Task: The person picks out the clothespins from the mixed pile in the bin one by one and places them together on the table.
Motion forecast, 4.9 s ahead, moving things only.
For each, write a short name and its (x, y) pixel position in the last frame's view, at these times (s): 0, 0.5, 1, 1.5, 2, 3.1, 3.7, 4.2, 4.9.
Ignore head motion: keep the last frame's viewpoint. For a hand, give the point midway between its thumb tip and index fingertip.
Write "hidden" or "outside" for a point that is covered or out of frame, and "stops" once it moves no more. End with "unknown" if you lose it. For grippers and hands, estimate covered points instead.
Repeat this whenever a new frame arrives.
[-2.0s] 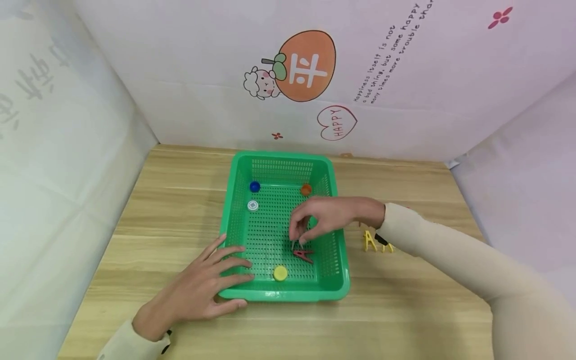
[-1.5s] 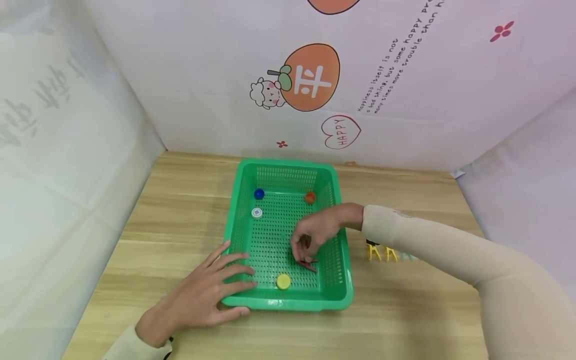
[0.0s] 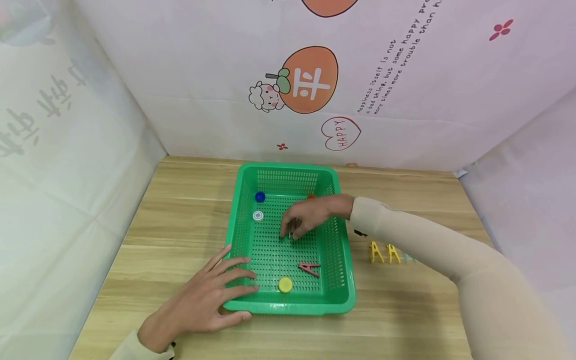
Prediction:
red clothespin: (309, 269) (309, 269) (300, 259) (293, 250) (285, 242) (284, 244) (279, 236) (280, 225) (313, 217)
right hand: (292, 239) (306, 266) (316, 275) (294, 254) (295, 243) (299, 247) (291, 239) (293, 228) (328, 221)

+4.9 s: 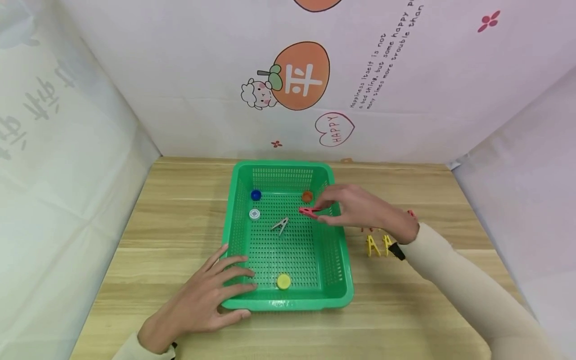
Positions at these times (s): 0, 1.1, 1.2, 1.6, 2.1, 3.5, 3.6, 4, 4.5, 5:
red clothespin: (309, 213) (379, 241) (380, 245) (381, 261) (383, 269) (379, 277) stops
right hand: (324, 217) (390, 250) (391, 255) (391, 269) (391, 278) (385, 288) (386, 287) (390, 278) (379, 246) (351, 221)

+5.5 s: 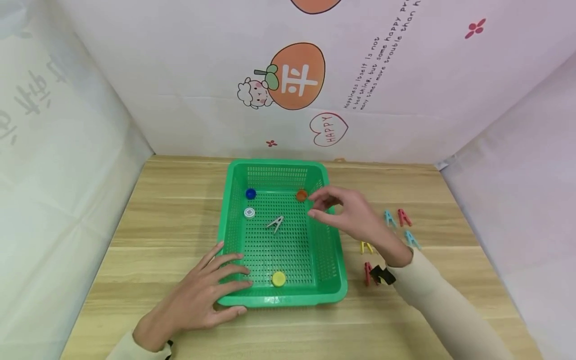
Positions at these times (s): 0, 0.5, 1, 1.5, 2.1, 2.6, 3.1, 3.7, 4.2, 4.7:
right hand: (315, 209) (288, 213) (277, 221) (280, 225) (276, 225) (280, 224) (289, 222) (284, 218) stops

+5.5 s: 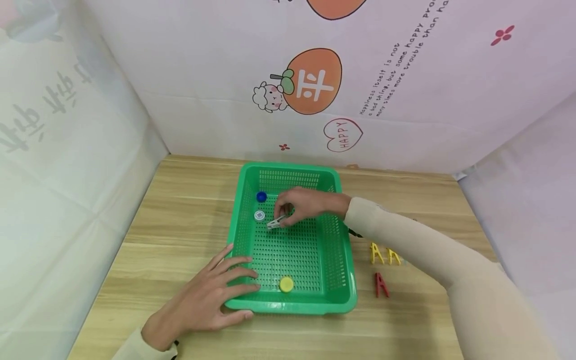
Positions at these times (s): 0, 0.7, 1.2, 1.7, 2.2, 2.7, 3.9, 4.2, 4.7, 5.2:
light grey clothespin: (276, 223) (301, 218) (334, 218) (368, 230) (395, 253) (401, 272) (411, 283) (409, 286) (401, 280) (400, 283)
right hand: (285, 224) (310, 221) (343, 222) (377, 233) (402, 256) (407, 276) (416, 287) (414, 289) (407, 284) (404, 286)

